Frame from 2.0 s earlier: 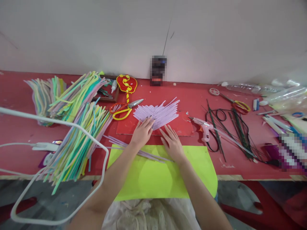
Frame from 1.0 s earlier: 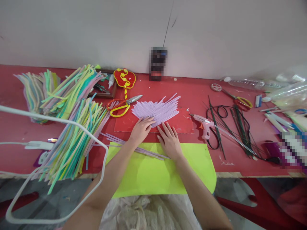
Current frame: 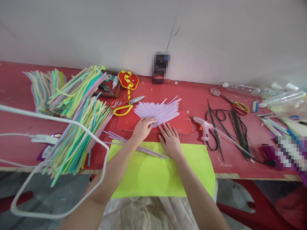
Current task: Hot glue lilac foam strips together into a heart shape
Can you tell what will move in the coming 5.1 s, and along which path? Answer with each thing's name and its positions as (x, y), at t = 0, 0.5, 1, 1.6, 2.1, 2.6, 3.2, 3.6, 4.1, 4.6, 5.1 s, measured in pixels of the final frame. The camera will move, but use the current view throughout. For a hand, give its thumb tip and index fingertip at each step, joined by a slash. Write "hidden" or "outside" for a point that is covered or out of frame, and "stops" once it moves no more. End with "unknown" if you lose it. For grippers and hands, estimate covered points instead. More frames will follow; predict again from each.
left hand: (151, 125)/(158, 122) (151, 124)/(158, 122) (151, 125)/(158, 122) (153, 129)/(158, 122) (150, 127)/(154, 125) (149, 126)/(153, 125) (143, 124)/(145, 117) (146, 123)/(148, 114) (147, 124)/(150, 117) (152, 126)/(153, 115) (151, 125)/(154, 117)

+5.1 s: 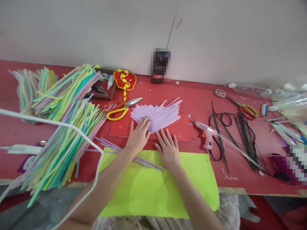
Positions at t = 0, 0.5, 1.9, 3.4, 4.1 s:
right hand: (157, 144)/(156, 132) (156, 144)/(156, 132) (156, 142)/(157, 131) (154, 139)/(155, 129) (159, 137)/(159, 126)

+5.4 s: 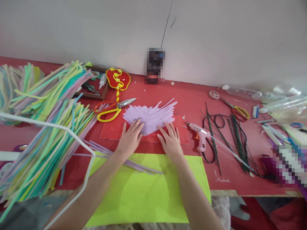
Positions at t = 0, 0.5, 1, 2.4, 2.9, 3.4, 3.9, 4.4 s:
pink hot glue gun: (201, 133) (201, 133) (201, 133) (202, 133) (203, 131) (178, 125) (174, 130) (180, 127)
left hand: (140, 133)/(144, 124) (140, 133)/(144, 124) (140, 133)/(144, 124) (140, 133)/(144, 124) (140, 133)/(145, 124) (140, 133)/(144, 123) (129, 130)/(135, 123) (124, 117)/(126, 110)
right hand: (159, 135)/(158, 126) (162, 133)/(162, 124) (162, 132)/(163, 123) (196, 133)/(197, 130) (203, 136)/(204, 137) (176, 132)/(181, 129) (168, 136)/(178, 132) (172, 133)/(181, 132)

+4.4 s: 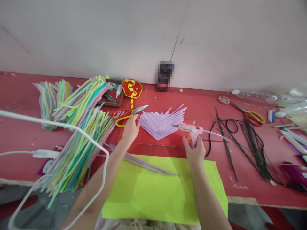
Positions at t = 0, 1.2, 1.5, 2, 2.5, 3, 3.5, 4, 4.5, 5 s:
lilac foam strip heart: (161, 123) (165, 126) (167, 126) stops
pink hot glue gun: (192, 132) (192, 130) (191, 129) (188, 132) (173, 134) (168, 133) stops
left hand: (138, 122)/(140, 116) (141, 128)/(145, 122) (143, 130)/(147, 124) (145, 128)/(147, 126) (147, 131)/(150, 128) stops
right hand: (184, 137)/(192, 137) (184, 136)/(192, 135) (184, 136)/(193, 134) (182, 138)/(192, 135) (170, 141)/(178, 137) (166, 141)/(173, 135) (165, 141)/(171, 135) stops

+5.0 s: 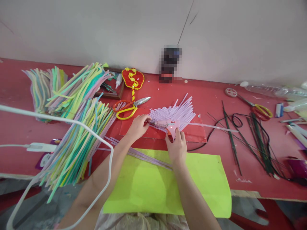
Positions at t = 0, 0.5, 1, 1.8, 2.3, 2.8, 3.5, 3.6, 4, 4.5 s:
pink hot glue gun: (170, 126) (170, 126) (170, 126) (173, 129) (175, 129) (174, 129) (177, 131) (177, 131) (179, 132) (180, 133)
right hand: (169, 134)/(175, 128) (169, 134)/(174, 128) (170, 135)/(174, 128) (172, 137)/(176, 130) (174, 138)/(179, 132) (173, 138)/(177, 131) (176, 140)/(181, 133) (176, 140)/(181, 133) (177, 141)/(182, 134) (178, 142)/(183, 135)

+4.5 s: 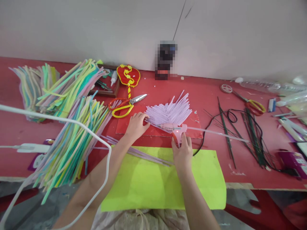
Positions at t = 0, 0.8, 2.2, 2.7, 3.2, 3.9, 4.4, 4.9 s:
pink hot glue gun: (177, 130) (177, 130) (181, 133) (183, 133) (185, 134) (187, 135) (188, 136) (189, 137)
right hand: (175, 139)/(180, 131) (175, 140)/(180, 132) (179, 142)/(183, 135) (181, 142)/(185, 136) (182, 143)/(187, 137) (184, 145)/(191, 138) (186, 146)/(192, 139) (187, 146)/(192, 140)

